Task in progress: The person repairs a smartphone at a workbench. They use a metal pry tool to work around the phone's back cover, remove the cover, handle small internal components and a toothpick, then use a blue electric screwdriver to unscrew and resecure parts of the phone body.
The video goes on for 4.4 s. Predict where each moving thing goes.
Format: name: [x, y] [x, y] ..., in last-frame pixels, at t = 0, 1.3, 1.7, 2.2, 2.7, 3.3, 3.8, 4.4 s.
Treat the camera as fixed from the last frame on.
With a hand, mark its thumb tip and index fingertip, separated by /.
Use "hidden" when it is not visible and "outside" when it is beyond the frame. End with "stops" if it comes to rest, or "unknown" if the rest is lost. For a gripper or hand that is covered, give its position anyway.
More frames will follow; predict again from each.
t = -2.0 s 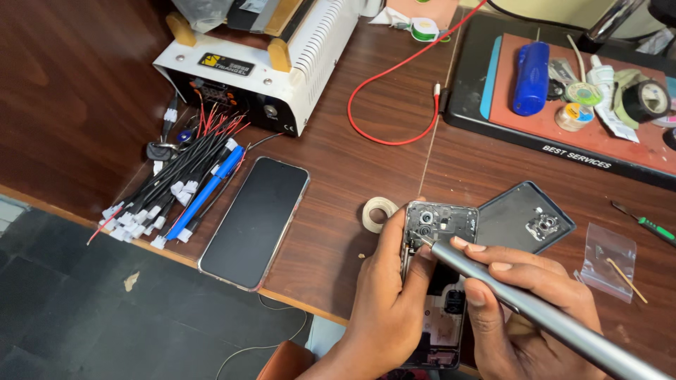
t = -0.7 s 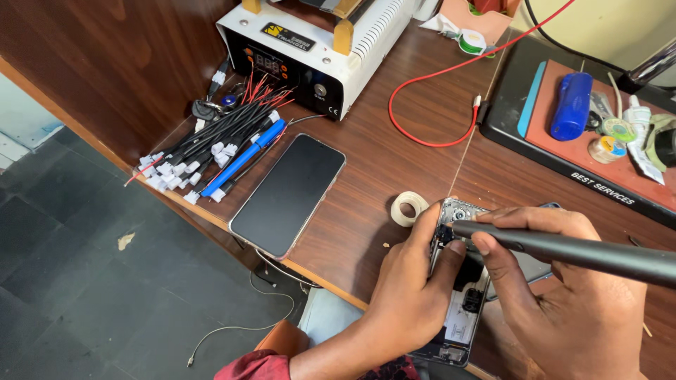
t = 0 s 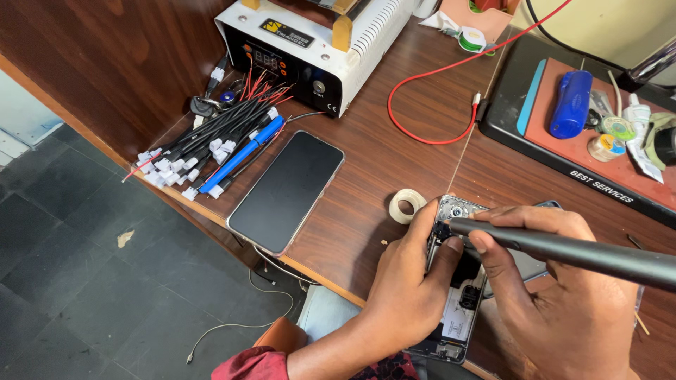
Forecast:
opened smartphone with exposed internals: [462, 281] [389, 262] [387, 260] [387, 260] [403, 267] [411, 277] [406, 262] [388, 253]
gray pen-style electric screwdriver: [570, 250] [563, 251] [564, 249] [565, 249] [603, 252] [558, 242] [630, 258] [492, 366]
left hand: [456, 244]/[448, 201] [382, 222]/[377, 180] [379, 220]/[374, 179] [380, 220]/[375, 179] [402, 227]/[394, 181] [437, 253]/[434, 242] [414, 229]/[414, 224] [391, 234]/[387, 192]
right hand: [474, 236]/[506, 222] [488, 253]/[494, 238] [488, 250]/[493, 237] [490, 252]/[496, 237] [530, 250]/[534, 235] [520, 238]/[503, 237] [578, 253]/[563, 244] outside/[490, 369]

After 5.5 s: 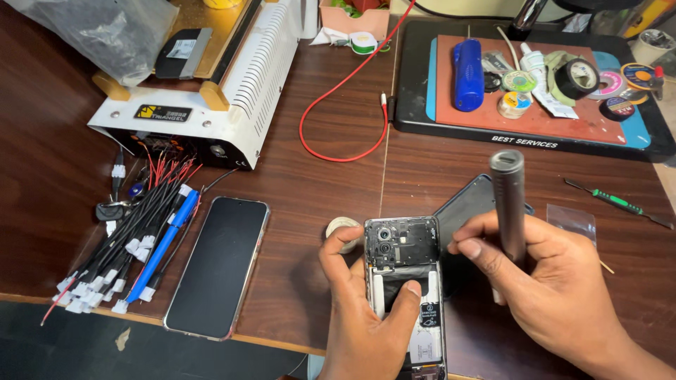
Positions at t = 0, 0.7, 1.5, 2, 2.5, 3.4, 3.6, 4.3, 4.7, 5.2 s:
opened smartphone with exposed internals: [405, 297] [418, 299] [418, 298] [419, 299] [416, 297] [419, 298] [419, 300] [420, 300] [416, 293] [417, 288]
gray pen-style electric screwdriver: [510, 222] [432, 242] [450, 230] [444, 223] [447, 203] [528, 207] [529, 209] [529, 211] [521, 184] [496, 182]
left hand: [412, 287]/[361, 227] [423, 287]/[371, 229] [427, 290]/[379, 229] [425, 290]/[378, 230] [423, 288]/[377, 230] [425, 292]/[378, 228] [425, 292]/[380, 230] [425, 292]/[381, 231] [423, 282]/[379, 223] [415, 264]/[373, 211]
right hand: [467, 249]/[462, 236] [439, 251]/[417, 230] [436, 250]/[421, 233] [421, 245]/[425, 236] [443, 236]/[439, 219] [484, 226]/[500, 186] [483, 229]/[500, 193] [467, 233]/[481, 197] [441, 232]/[455, 197] [428, 221]/[439, 192]

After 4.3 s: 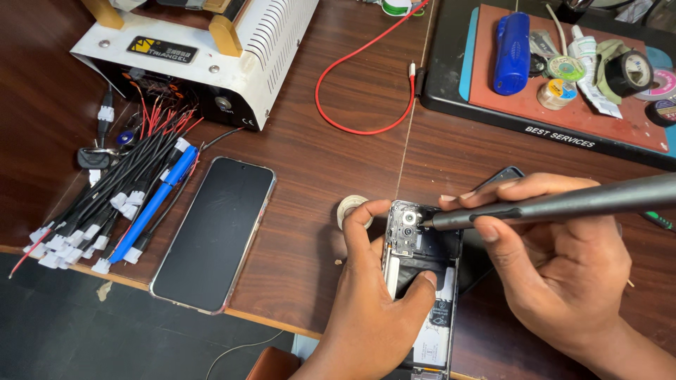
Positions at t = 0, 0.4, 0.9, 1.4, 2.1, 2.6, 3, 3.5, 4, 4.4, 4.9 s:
opened smartphone with exposed internals: [421, 284] [417, 277] [418, 271] [419, 275] [418, 277] [347, 250] [335, 252] [336, 250] [349, 243] stops
gray pen-style electric screwdriver: [560, 206] [554, 176] [523, 172] [532, 183] [533, 186] [496, 191] [486, 264] [564, 199] [424, 214] [426, 216] [406, 214]
left hand: [428, 277]/[388, 209] [427, 267]/[388, 201] [419, 248]/[381, 187] [419, 253]/[381, 189] [416, 256]/[378, 189] [344, 228]/[284, 174] [330, 227]/[273, 182] [331, 224]/[275, 178] [348, 219]/[292, 168] [351, 217]/[297, 169] [345, 219]/[290, 169]
right hand: [486, 222]/[508, 185] [455, 218]/[478, 182] [441, 205]/[459, 175] [438, 211]/[459, 183] [439, 211]/[462, 184] [493, 224]/[492, 215] [511, 274]/[497, 255] [544, 218]/[540, 211] [450, 230]/[439, 210] [447, 230]/[442, 213] [432, 230]/[440, 211]

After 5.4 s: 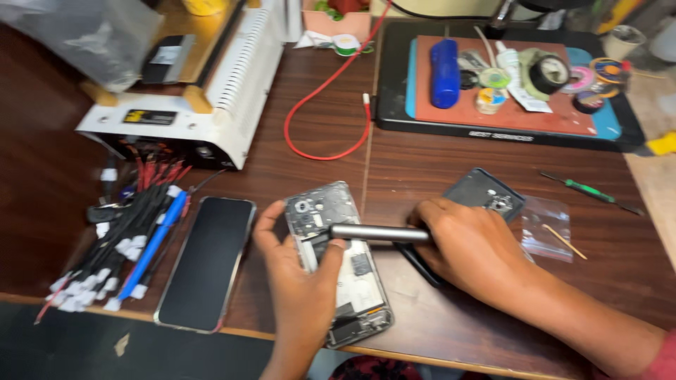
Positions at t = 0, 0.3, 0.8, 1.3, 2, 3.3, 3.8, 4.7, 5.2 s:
opened smartphone with exposed internals: [344, 265] [351, 266] [357, 270] [369, 281] [390, 288] stops
gray pen-style electric screwdriver: [389, 234] [395, 235] [401, 236] [459, 191] [425, 228] [423, 184] [418, 179] [534, 171] [530, 193]
left hand: [340, 242]/[286, 200] [346, 243]/[293, 201] [353, 250]/[302, 203] [375, 262]/[331, 206] [401, 277]/[357, 211] stops
right hand: [423, 244]/[417, 222] [419, 248]/[423, 223] [432, 245]/[424, 223] [439, 215]/[434, 212] [426, 238]/[412, 220] [405, 222]/[403, 214] [401, 220]/[399, 214] [481, 203]/[483, 172] [463, 221]/[469, 187]

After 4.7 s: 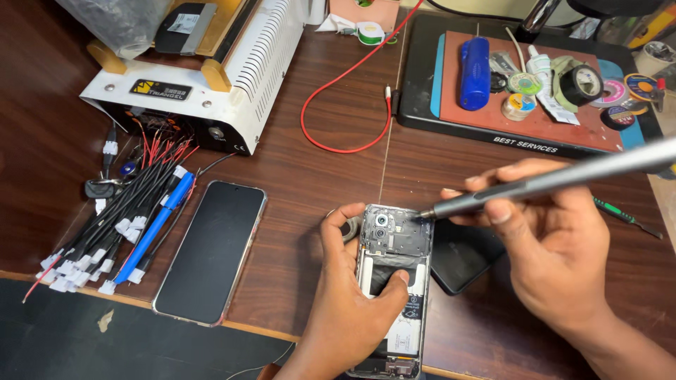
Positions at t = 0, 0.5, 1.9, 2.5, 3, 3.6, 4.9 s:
opened smartphone with exposed internals: [393, 285] [394, 287] [388, 278] [362, 228] [363, 247] [360, 245] [362, 280]
gray pen-style electric screwdriver: [555, 180] [548, 203] [480, 199] [438, 210] [433, 207] [435, 204] outside
blue phone back cover with dark inside: [468, 248] [468, 248] [468, 248] [468, 248] [468, 248] [468, 248] [547, 187]
left hand: [404, 277]/[364, 208] [406, 278]/[365, 208] [395, 269]/[359, 207] [365, 221]/[337, 193] [383, 255]/[341, 203] [377, 252]/[338, 208] [369, 258]/[326, 200]
right hand: [495, 208]/[500, 177] [475, 225]/[484, 191] [416, 226]/[427, 201] [387, 215]/[396, 204] [396, 226]/[400, 212] [394, 223]/[396, 210] [639, 161]/[633, 161]

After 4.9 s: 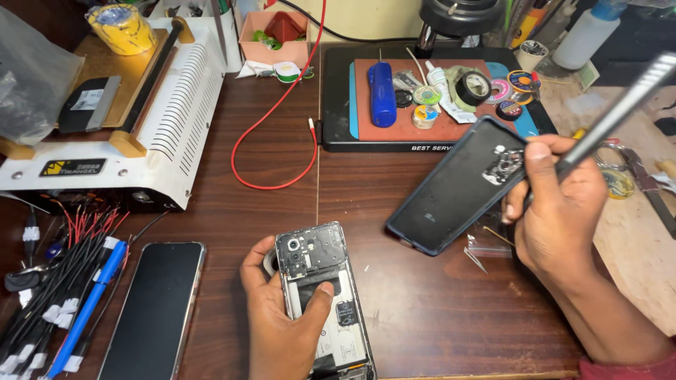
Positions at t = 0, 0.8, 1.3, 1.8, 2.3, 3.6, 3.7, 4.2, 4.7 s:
opened smartphone with exposed internals: [325, 308] [328, 304] [329, 303] [327, 304] [329, 304] [242, 299] [238, 296] [220, 297] [246, 310]
gray pen-style electric screwdriver: [597, 132] [495, 274] [494, 256] [587, 222] [581, 243] [558, 228] [578, 217] [516, 185] outside
blue phone back cover with dark inside: [459, 187] [415, 238] [416, 229] [446, 215] [451, 198] [455, 214] [463, 208] [431, 198] [602, 194]
left hand: [328, 285]/[276, 237] [329, 287]/[278, 233] [330, 282]/[279, 235] [324, 280]/[276, 235] [326, 281]/[276, 235] [237, 277]/[166, 232] [232, 276]/[160, 232] [211, 279]/[138, 237] [242, 295]/[174, 244]
right hand: [536, 146]/[533, 146] [467, 242]/[470, 221] [469, 280]/[466, 251] [503, 237]/[510, 223] [508, 236]/[520, 227] [508, 212]/[529, 201] [524, 204]/[537, 193] [497, 183]/[516, 169] outside

